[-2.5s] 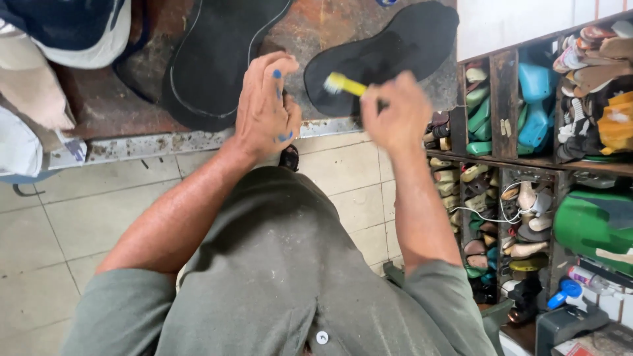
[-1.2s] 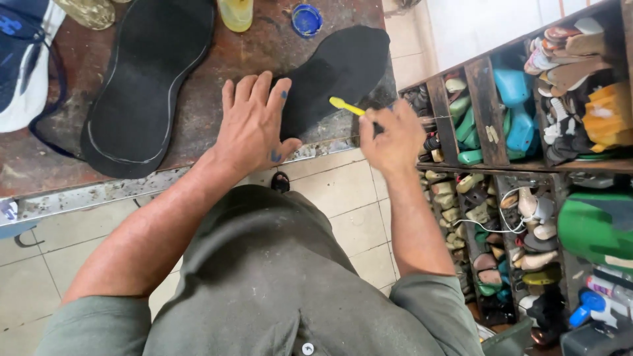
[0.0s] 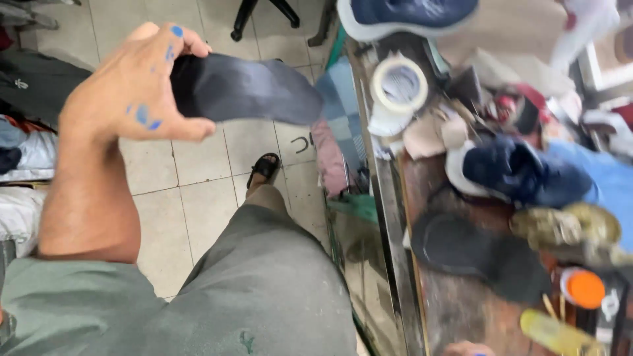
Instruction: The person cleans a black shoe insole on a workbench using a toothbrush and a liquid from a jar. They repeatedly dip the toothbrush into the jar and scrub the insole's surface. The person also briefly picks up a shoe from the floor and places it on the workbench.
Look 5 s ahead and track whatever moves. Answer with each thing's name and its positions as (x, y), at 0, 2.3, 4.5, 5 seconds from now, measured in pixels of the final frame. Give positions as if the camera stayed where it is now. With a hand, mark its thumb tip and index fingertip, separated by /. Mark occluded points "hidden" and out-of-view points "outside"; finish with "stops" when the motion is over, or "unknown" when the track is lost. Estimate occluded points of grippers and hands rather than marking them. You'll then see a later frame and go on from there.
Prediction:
plain black insole: (242, 91) outside stops
black insole with white outline: (482, 255) (482, 255) outside outside
left hand: (209, 130)/(201, 55) (258, 123)/(274, 116) outside (445, 354)/(483, 328)
right hand: (421, 333)/(421, 343) (237, 235)/(242, 243) unknown

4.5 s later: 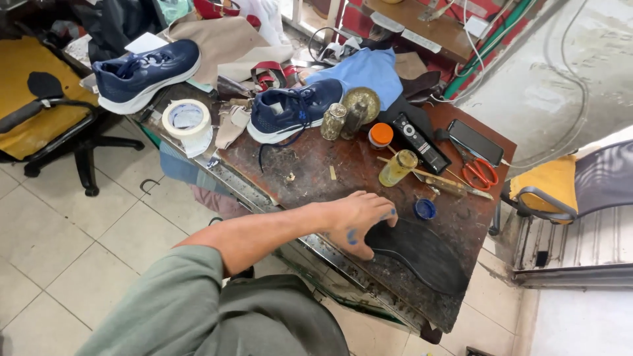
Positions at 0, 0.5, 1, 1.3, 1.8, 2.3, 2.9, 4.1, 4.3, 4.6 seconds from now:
yellow and blue toothbrush: hidden hidden (464, 299) (460, 234) (437, 172) (417, 166) (429, 165) (431, 291) (434, 299) (422, 292)
black insole with white outline: (410, 247) (397, 245) (395, 249) (393, 243) (385, 242) stops
left hand: (370, 258)/(391, 225) (354, 248)/(367, 211) (341, 247)/(364, 212) (342, 241)/(364, 210) (393, 189)/(396, 152) (405, 187)/(404, 151) (405, 190)/(404, 154) (339, 251)/(361, 211) (333, 254)/(353, 217) (341, 246)/(354, 211)

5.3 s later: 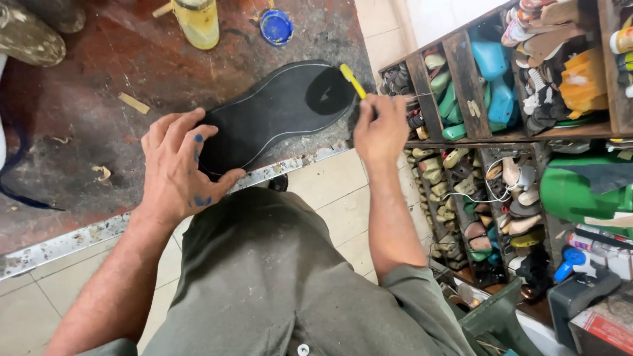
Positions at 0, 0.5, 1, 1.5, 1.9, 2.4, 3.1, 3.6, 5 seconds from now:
yellow and blue toothbrush: (363, 95) (297, 119) (336, 124) (362, 101) (368, 121) (329, 153) (308, 123) (347, 129) outside
left hand: (244, 173)/(213, 133) (242, 174)/(212, 133) (238, 173)/(215, 137) (240, 171)/(217, 137) (240, 170)/(217, 136) (239, 171)/(216, 137) (240, 174)/(215, 139) (239, 172)/(215, 139) (207, 188)/(177, 161)
right hand: (367, 103)/(366, 103) (305, 128)/(306, 127) (338, 132)/(340, 135) (365, 108)/(367, 110) (373, 127)/(373, 127) (332, 157)/(338, 166) (311, 127)/(318, 132) (351, 136)/(351, 139) outside

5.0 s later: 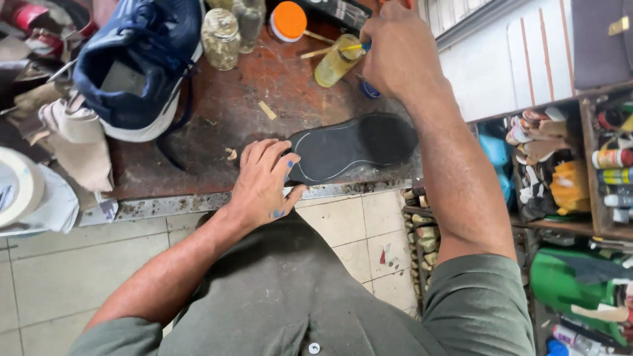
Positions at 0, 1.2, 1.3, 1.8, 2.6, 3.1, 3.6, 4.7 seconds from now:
yellow and blue toothbrush: (361, 45) (369, 168) (368, 170) (385, 140) (386, 166) (351, 183) (398, 158) (362, 166)
left hand: (304, 188)/(294, 160) (297, 188)/(295, 161) (299, 188)/(295, 159) (297, 185)/(294, 155) (293, 184)/(286, 156) (291, 183)/(287, 157) (302, 185)/(287, 159) (292, 182)/(288, 155)
right hand: (377, 53)/(366, 44) (381, 178)/(385, 166) (379, 183)/(375, 169) (390, 141)/(391, 141) (387, 169)/(391, 173) (354, 189)/(353, 192) (404, 159)/(399, 166) (366, 167)/(368, 179)

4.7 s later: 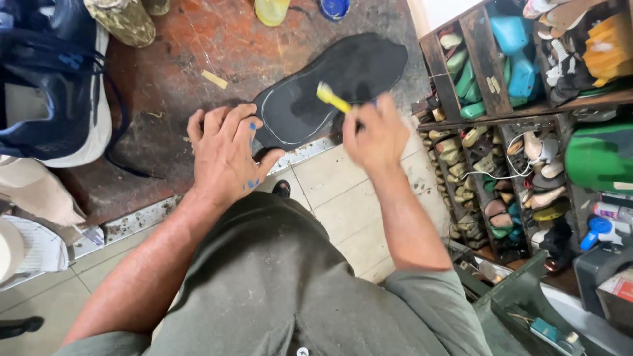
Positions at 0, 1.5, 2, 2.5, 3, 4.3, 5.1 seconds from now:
yellow and blue toothbrush: (348, 110) (336, 95) outside outside (360, 1) (325, 94) (336, 79)
left hand: (274, 152)/(258, 125) (282, 138)/(261, 105) (285, 122)/(260, 80) (284, 137)/(260, 92) (284, 138)/(261, 94) (250, 146)/(232, 119) (247, 146)/(234, 120)
right hand: (353, 110)/(358, 122) (342, 103)/(341, 94) outside outside (384, 1)/outside (330, 96)/(330, 100) (341, 81)/(339, 87)

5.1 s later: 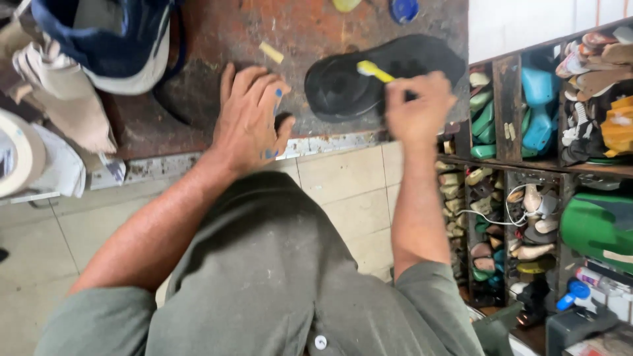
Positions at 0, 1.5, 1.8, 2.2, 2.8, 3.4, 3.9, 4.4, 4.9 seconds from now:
yellow and blue toothbrush: (390, 80) (391, 87) (410, 112) (465, 56) (444, 28) outside (373, 122) (402, 112) (385, 122)
left hand: (290, 121)/(286, 92) (290, 120)/(287, 90) (291, 121)/(284, 92) (289, 122)/(285, 81) outside (357, 1)/outside (328, 33)/(313, 32) (306, 105)/(306, 71) (308, 111)/(304, 78)
right hand: (395, 83)/(390, 88) (390, 88)/(395, 101) (408, 113)/(408, 124) (467, 59)/(468, 65) outside (435, 20)/outside (378, 123)/(382, 123) (399, 118)/(396, 128) (393, 121)/(387, 132)

